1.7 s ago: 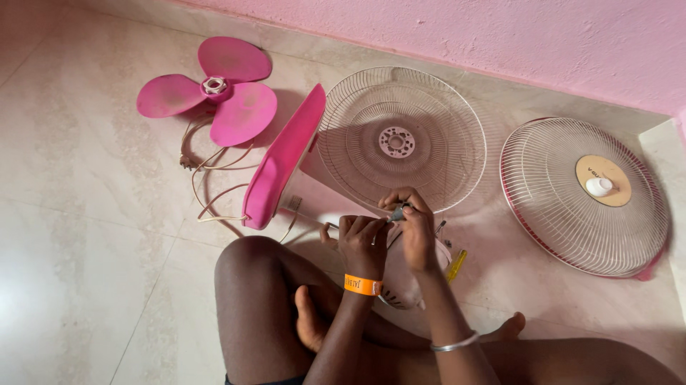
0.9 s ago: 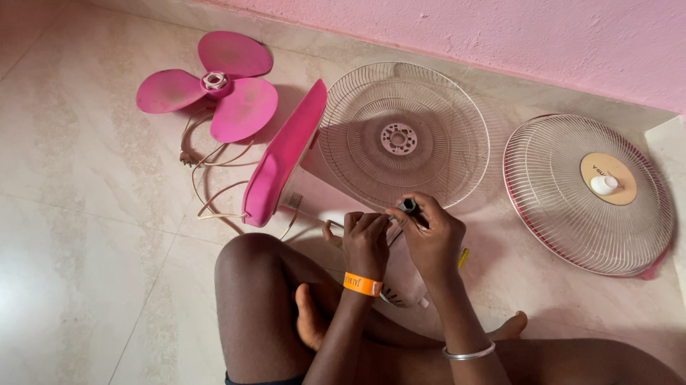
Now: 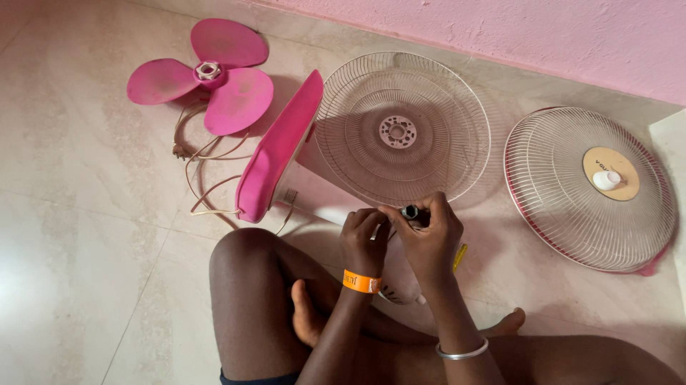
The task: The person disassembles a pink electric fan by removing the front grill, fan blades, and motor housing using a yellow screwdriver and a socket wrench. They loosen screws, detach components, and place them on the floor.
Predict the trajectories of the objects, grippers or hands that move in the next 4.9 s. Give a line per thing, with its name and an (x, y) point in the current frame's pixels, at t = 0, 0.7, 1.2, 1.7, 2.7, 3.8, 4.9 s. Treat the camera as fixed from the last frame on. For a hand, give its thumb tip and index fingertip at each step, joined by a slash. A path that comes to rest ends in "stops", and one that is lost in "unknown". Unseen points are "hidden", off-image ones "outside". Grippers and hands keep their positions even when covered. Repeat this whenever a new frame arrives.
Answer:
metal socket wrench: (408, 213) (407, 217) (393, 207) (412, 193) (399, 212) stops
left hand: (387, 221)/(384, 215) (391, 223)/(391, 215) (384, 219)/(386, 209) (400, 210)/(392, 201) (394, 224)/(395, 211) stops
right hand: (383, 206)/(418, 213) (403, 223)/(397, 209) (381, 214)/(387, 196) (395, 201)/(404, 185) (400, 217)/(395, 201) (399, 220)/(393, 200) (405, 227)/(393, 198)

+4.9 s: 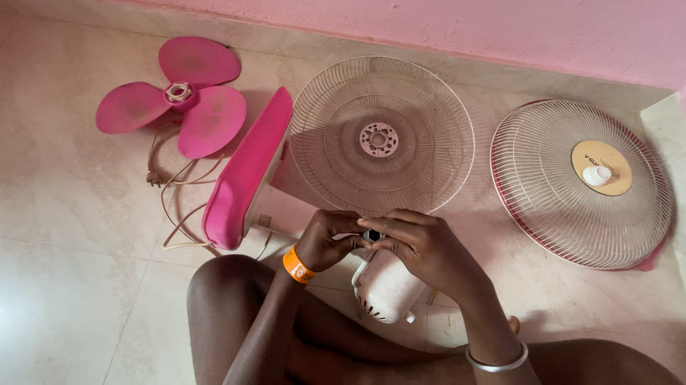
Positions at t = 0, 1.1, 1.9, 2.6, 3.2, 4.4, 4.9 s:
metal socket wrench: (372, 235) (370, 228) (369, 235) (374, 230) (369, 231) (370, 220) (363, 223)
left hand: (369, 244)/(373, 232) (369, 242)/(370, 222) (367, 243)/(376, 230) (373, 240)/(373, 226) (361, 241)/(371, 225) (368, 232)/(362, 221) (369, 232)/(352, 227)
right hand: (377, 250)/(362, 220) (368, 238)/(371, 218) (376, 243)/(360, 224) (380, 235)/(367, 220) (360, 239)/(369, 225) (363, 227)/(373, 213) (359, 232)/(360, 213)

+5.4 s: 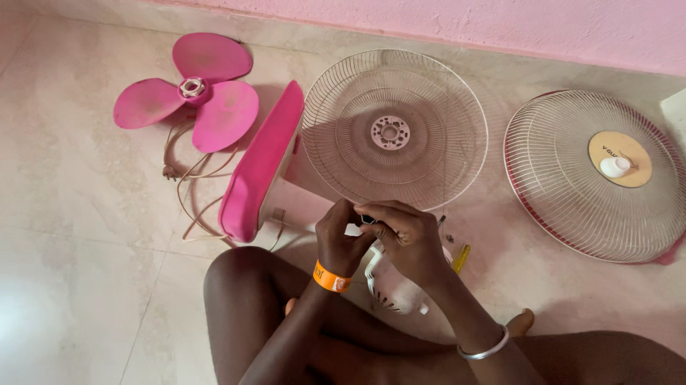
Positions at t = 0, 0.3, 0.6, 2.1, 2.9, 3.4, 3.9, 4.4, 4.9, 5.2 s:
metal socket wrench: (368, 219) (380, 214) (385, 217) hidden hidden hidden (372, 223) hidden hidden hidden
left hand: (376, 225)/(357, 218) (376, 232)/(376, 214) (373, 230)/(379, 223) (370, 231)/(367, 225) (372, 231)/(369, 224) (378, 227)/(367, 221) (377, 230)/(375, 222) (378, 226)/(375, 217) (379, 229)/(376, 221) (378, 230)/(365, 226)
right hand: (367, 226)/(360, 206) (382, 217)/(373, 200) (369, 218)/(369, 220) (359, 207)/(362, 226) (378, 187)/(367, 215) (359, 196)/(362, 216) (396, 190)/(389, 188) (383, 185)/(373, 188) (378, 198)/(370, 204) (369, 212)/(367, 223)

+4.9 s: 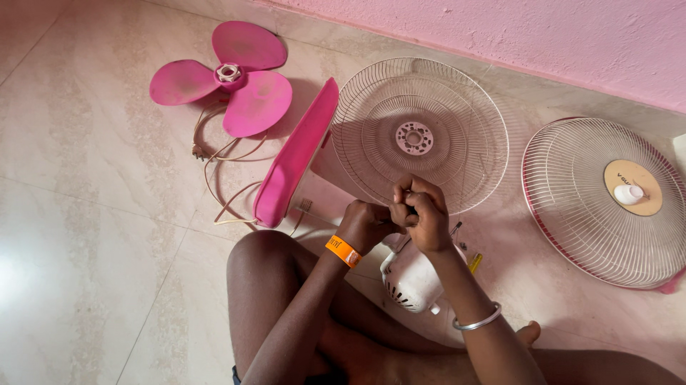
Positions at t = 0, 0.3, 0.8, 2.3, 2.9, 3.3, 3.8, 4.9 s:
right hand: (409, 195)/(400, 201) (399, 209)/(395, 219) (402, 186)/(394, 177) (403, 213)/(399, 222) (410, 188)/(404, 181) (410, 189)/(403, 189) (401, 215)/(398, 223) (419, 199)/(416, 198)

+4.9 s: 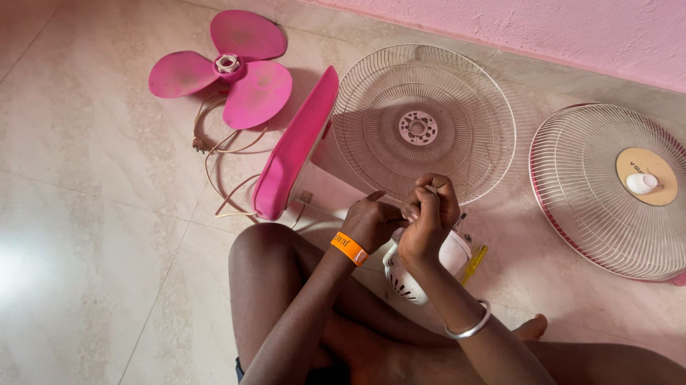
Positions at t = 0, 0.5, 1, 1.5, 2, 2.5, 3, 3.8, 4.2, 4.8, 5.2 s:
left hand: (401, 223)/(410, 219) (402, 225)/(403, 224) (407, 224)/(401, 217) (401, 222)/(404, 221) (399, 221)/(401, 221) (399, 226)/(399, 213) (397, 224)/(401, 221) (400, 232)/(403, 221) (396, 227)/(394, 221) (402, 227)/(403, 220) (402, 236)/(405, 224)
right hand: (422, 189)/(420, 188) (412, 201)/(405, 204) (406, 209)/(403, 213) (407, 193)/(401, 187) (405, 191)/(396, 196) (398, 196)/(395, 205) (402, 191)/(397, 184) (417, 199)/(411, 209) (394, 204)/(386, 216) (408, 194)/(397, 200) (405, 218)/(394, 227)

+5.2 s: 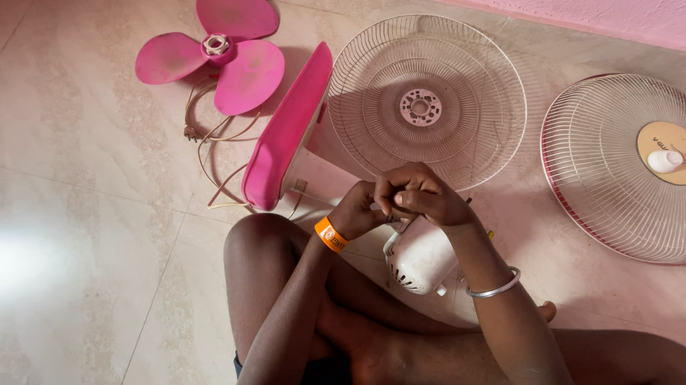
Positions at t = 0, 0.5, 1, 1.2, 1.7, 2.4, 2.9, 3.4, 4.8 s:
left hand: (401, 219)/(405, 206) (402, 198)/(407, 195) (405, 205)/(408, 193) (405, 206)/(409, 191) (394, 203)/(400, 201) (401, 207)/(405, 196) (398, 209)/(410, 201) (394, 197)/(406, 192) (398, 205)/(405, 192)
right hand: (401, 200)/(390, 211) (398, 182)/(402, 176) (394, 194)/(415, 190) (400, 197)/(411, 190) (405, 216)/(386, 189) (396, 200)/(406, 184) (416, 203)/(396, 181) (394, 194)/(411, 179) (402, 199)/(401, 175)

